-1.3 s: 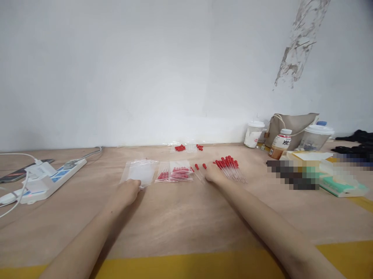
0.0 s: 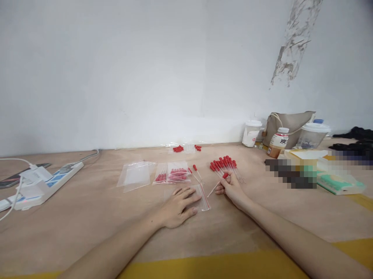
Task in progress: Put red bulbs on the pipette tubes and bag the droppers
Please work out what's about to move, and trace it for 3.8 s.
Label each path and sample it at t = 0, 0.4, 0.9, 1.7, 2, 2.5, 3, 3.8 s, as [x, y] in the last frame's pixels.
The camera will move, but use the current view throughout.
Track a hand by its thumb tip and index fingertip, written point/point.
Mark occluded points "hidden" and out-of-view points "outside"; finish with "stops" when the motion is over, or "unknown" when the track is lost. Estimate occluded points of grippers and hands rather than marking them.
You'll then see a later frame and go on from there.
clear zip bag with red seal line: [188, 199] [186, 200] [187, 199] [187, 200] [187, 199] [187, 199] [187, 198] [196, 202]
glass dropper with red bulb: [217, 185] [216, 186] [217, 185] [218, 182] [218, 181] [212, 183] [201, 197] [200, 202]
right hand: [219, 177]/[223, 173] [218, 179]/[222, 173] [218, 178]/[223, 173] [219, 176]/[225, 173] [219, 176]/[226, 172] [215, 178]/[219, 176] [210, 199]/[209, 195] [210, 198]/[209, 196]

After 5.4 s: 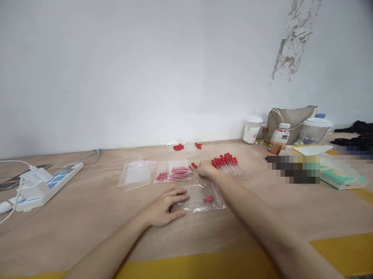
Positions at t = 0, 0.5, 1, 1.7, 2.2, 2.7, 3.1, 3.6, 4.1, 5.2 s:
glass dropper with red bulb: [197, 170] [230, 177] [219, 184] [202, 197] [202, 197] [202, 197] [202, 197] [202, 197] hidden hidden
glass dropper with red bulb: [194, 173] [194, 173] [194, 173] [194, 173] [194, 172] [226, 171] [230, 178] [209, 190] [204, 195] [201, 194]
right hand: [193, 168]/[195, 169] [228, 172]/[233, 161] [224, 177]/[227, 177] [218, 189]/[216, 188] [192, 177]/[192, 173] [227, 165]/[232, 154] [229, 172]/[235, 164] [218, 184]/[221, 180] [212, 188]/[216, 192] [216, 165]/[217, 160]

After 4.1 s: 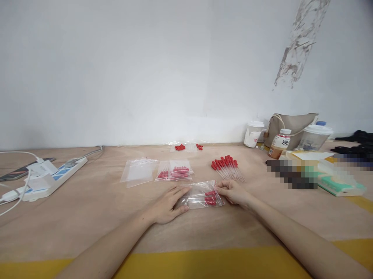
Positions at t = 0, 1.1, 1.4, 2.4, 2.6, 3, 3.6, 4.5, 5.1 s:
glass dropper with red bulb: hidden [217, 164] [230, 174] [207, 190] [202, 191] [200, 191] [200, 191] hidden hidden
glass dropper with red bulb: hidden hidden hidden hidden hidden [217, 172] [225, 173] [207, 186] [199, 190]
right hand: [213, 188]/[216, 192] [217, 166]/[217, 161] [227, 170]/[237, 162] [215, 190]/[218, 188] [211, 189]/[210, 190] [219, 173]/[219, 174] [224, 167]/[228, 156] [216, 183]/[218, 180] [210, 184]/[210, 184]

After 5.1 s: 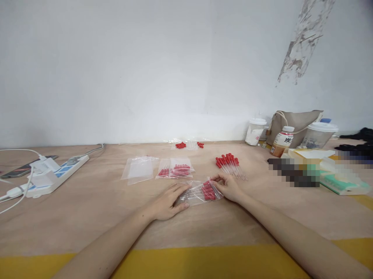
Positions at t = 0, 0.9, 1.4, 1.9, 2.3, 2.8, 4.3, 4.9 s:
clear zip bag with red seal line: [200, 192] [199, 192] [202, 191] [219, 170] [200, 164] stops
clear zip bag with red seal line: [141, 169] [141, 169] [141, 169] [141, 169] [141, 167] [151, 163] [199, 195] [199, 195]
glass dropper with red bulb: [199, 188] [198, 187] [200, 188] [220, 166] [203, 163] hidden hidden hidden
glass dropper with red bulb: hidden hidden hidden hidden hidden hidden [221, 160] [227, 177]
left hand: [188, 205]/[193, 187] [188, 205]/[193, 189] [188, 206]/[193, 190] [156, 170]/[153, 164] [147, 175]/[142, 177] [148, 165]/[149, 169] [187, 205]/[194, 194] [188, 205]/[195, 195]
right hand: [211, 182]/[211, 181] [215, 184]/[207, 183] [209, 188]/[210, 189] [228, 171]/[229, 172] [204, 170]/[204, 166] [218, 173]/[221, 176] [222, 162]/[224, 166] [222, 176]/[235, 162]

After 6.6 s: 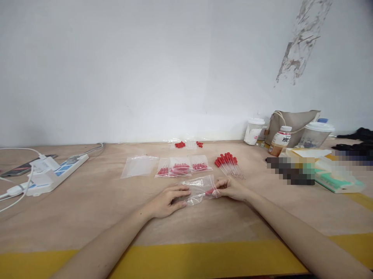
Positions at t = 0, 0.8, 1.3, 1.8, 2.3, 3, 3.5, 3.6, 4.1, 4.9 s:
glass dropper with red bulb: hidden hidden hidden [227, 175] [206, 189] [203, 195] stops
glass dropper with red bulb: hidden hidden hidden hidden hidden hidden hidden [223, 166] [229, 172] [216, 185]
right hand: [215, 194]/[212, 194] [224, 166]/[225, 165] unknown

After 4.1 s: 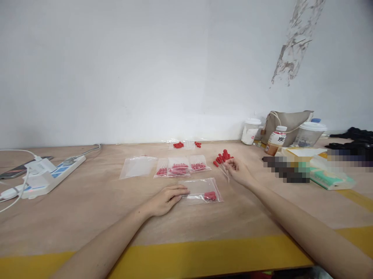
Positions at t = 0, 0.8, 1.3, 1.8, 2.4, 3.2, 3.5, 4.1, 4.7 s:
glass dropper with red bulb: [227, 171] [215, 184] [203, 189] [200, 191] stops
glass dropper with red bulb: hidden hidden hidden hidden [218, 164] [215, 179] [207, 184] [198, 188] [198, 188]
right hand: [224, 164]/[226, 164] [222, 178]/[224, 174] [214, 189]/[213, 188] [222, 175]/[221, 175] [216, 163]/[216, 164] [223, 172]/[226, 170] [214, 183]/[215, 182] [223, 171]/[224, 172] [223, 163]/[225, 164]

